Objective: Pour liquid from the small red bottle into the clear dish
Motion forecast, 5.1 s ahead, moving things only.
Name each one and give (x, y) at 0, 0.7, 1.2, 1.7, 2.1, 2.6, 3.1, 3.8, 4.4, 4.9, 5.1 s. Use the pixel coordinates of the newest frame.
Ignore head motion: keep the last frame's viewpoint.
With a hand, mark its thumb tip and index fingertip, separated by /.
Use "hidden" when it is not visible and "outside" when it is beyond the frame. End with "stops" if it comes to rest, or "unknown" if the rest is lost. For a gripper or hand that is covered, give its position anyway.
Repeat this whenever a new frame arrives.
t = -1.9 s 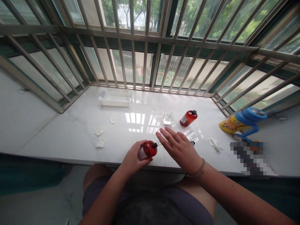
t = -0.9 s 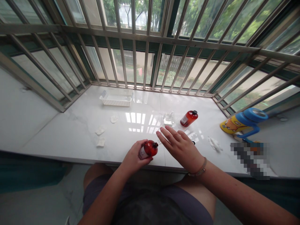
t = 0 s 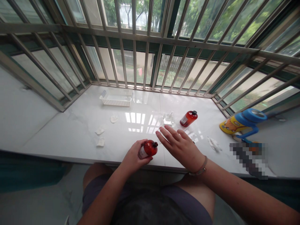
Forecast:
small red bottle: (148, 149) (148, 149) (148, 149) (148, 149) (148, 149) (148, 149) (148, 149) (148, 150) (147, 149) (144, 149) (142, 145)
clear dish: hidden hidden hidden hidden hidden hidden hidden hidden hidden (168, 143) (175, 143)
left hand: (150, 158)/(148, 141) (151, 158)/(148, 141) (151, 158)/(148, 141) (150, 158)/(147, 141) (151, 158)/(147, 141) (151, 158)/(147, 141) (151, 158)/(147, 141) (151, 158)/(147, 141) (151, 158)/(147, 141) (148, 158)/(143, 141) (145, 152)/(138, 137)
right hand: (167, 141)/(157, 134) (166, 141)/(156, 134) (166, 141)/(155, 134) (166, 139)/(155, 133) (165, 140)/(155, 133) (164, 142)/(153, 134) (164, 143)/(153, 136) (162, 143)/(151, 137) (162, 143)/(152, 136) (166, 148)/(169, 132) (169, 149)/(178, 134)

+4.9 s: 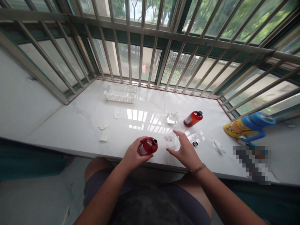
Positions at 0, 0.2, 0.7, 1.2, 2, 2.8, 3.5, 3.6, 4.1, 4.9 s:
small red bottle: (148, 146) (145, 142) (141, 126) stops
clear dish: (172, 142) (179, 143) (184, 143) (188, 143) stops
small white dropper: (214, 144) (214, 144) (214, 144) (214, 144) (218, 145) (209, 146) (190, 140) (188, 140) (191, 144) (191, 144)
left hand: (151, 155)/(147, 138) (149, 149)/(142, 134) (147, 132)/(138, 121) (148, 128)/(138, 119) (135, 152)/(131, 146) (154, 153)/(155, 150) (179, 161)/(186, 147) (180, 160)/(187, 146) (177, 159)/(186, 146) (177, 159)/(185, 146)
right hand: (169, 147)/(174, 131) (172, 147)/(182, 134) (178, 148)/(191, 135) (183, 161)/(183, 162) (219, 148)/(224, 148) (210, 148)/(211, 143) (193, 143)/(192, 138) (191, 142)/(190, 138) (193, 147)/(198, 137) (192, 147)/(201, 139)

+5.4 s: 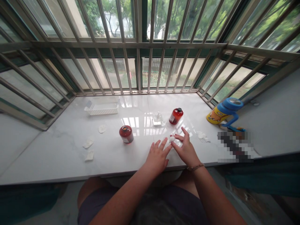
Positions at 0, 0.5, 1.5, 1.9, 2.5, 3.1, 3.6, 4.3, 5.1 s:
small red bottle: (126, 134) (126, 134) (126, 134) (126, 134) (126, 134) (129, 137) (147, 154) (146, 154) (150, 156)
black bottle cap: (182, 140) (182, 140) (182, 140) (182, 140) (180, 138) (183, 135) (155, 148) (149, 150) (149, 149)
left hand: (167, 160)/(172, 144) (167, 160)/(172, 145) (166, 162)/(172, 145) (167, 163)/(170, 143) (132, 138)/(116, 127) (136, 141)/(126, 132) (152, 161)/(145, 145) (151, 160)/(146, 146) (150, 160)/(150, 151)
right hand: (172, 142)/(182, 128) (175, 144)/(183, 132) (172, 139)/(175, 138) (185, 135)/(186, 134) (181, 140)/(185, 135) (181, 137)/(187, 134) (160, 153)/(156, 146) (152, 154)/(148, 149) (149, 153)/(150, 151)

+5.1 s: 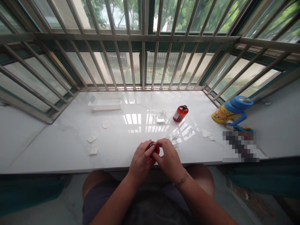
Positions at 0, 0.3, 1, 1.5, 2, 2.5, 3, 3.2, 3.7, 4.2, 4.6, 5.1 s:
right hand: (153, 149)/(155, 147) (154, 151)/(154, 145) (155, 150)/(158, 144) (155, 150)/(158, 144) (158, 151)/(159, 147) (158, 151)/(158, 147) (158, 151)/(158, 148) (156, 151)/(158, 147) (157, 151)/(158, 147) (155, 154)/(158, 143) (154, 156)/(156, 142) (153, 157)/(155, 142)

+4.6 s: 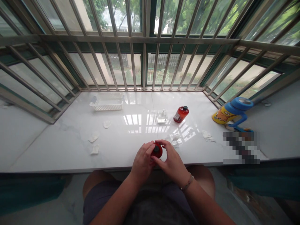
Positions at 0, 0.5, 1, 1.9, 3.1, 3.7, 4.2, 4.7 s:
small red bottle: (156, 152) (155, 151) (158, 148) (192, 130) stops
black bottle cap: (156, 150) (156, 149) (161, 145) (197, 125) stops
clear dish: (175, 141) (175, 141) (175, 141) (175, 141) (175, 141) (175, 141) (174, 141) (199, 146)
crumpled white tissue: (207, 135) (207, 135) (207, 135) hidden (218, 135) (147, 158) (137, 156) (135, 157)
left hand: (157, 157)/(154, 146) (158, 158)/(152, 145) (151, 167)/(140, 149) (144, 171)/(145, 175) (133, 166)/(134, 169) (148, 155)/(148, 154) (139, 154)/(139, 155) (136, 154)/(137, 154)
right hand: (155, 156)/(157, 142) (154, 157)/(156, 142) (153, 155)/(164, 135) (186, 131)/(200, 122) (219, 138)/(221, 137) (165, 149)/(164, 146) (176, 138)/(176, 134) (205, 143)/(207, 139)

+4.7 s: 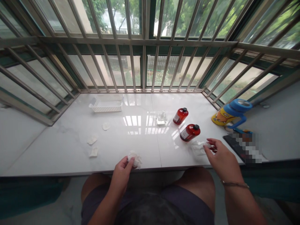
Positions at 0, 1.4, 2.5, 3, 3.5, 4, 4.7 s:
clear dish: (199, 148) (206, 148) stops
crumpled white tissue: (135, 160) (169, 148) (167, 141) (161, 142) (154, 144) (156, 151) (125, 165)
left hand: (135, 157)/(137, 157) (106, 155)/(105, 157) (107, 158)/(106, 163) (108, 157)/(106, 164) stops
right hand: (205, 146)/(207, 141) (168, 152)/(168, 149) (167, 148)/(167, 141) (165, 131)/(165, 126) (155, 153)/(153, 146) (160, 162)/(155, 153) (125, 180)/(122, 168)

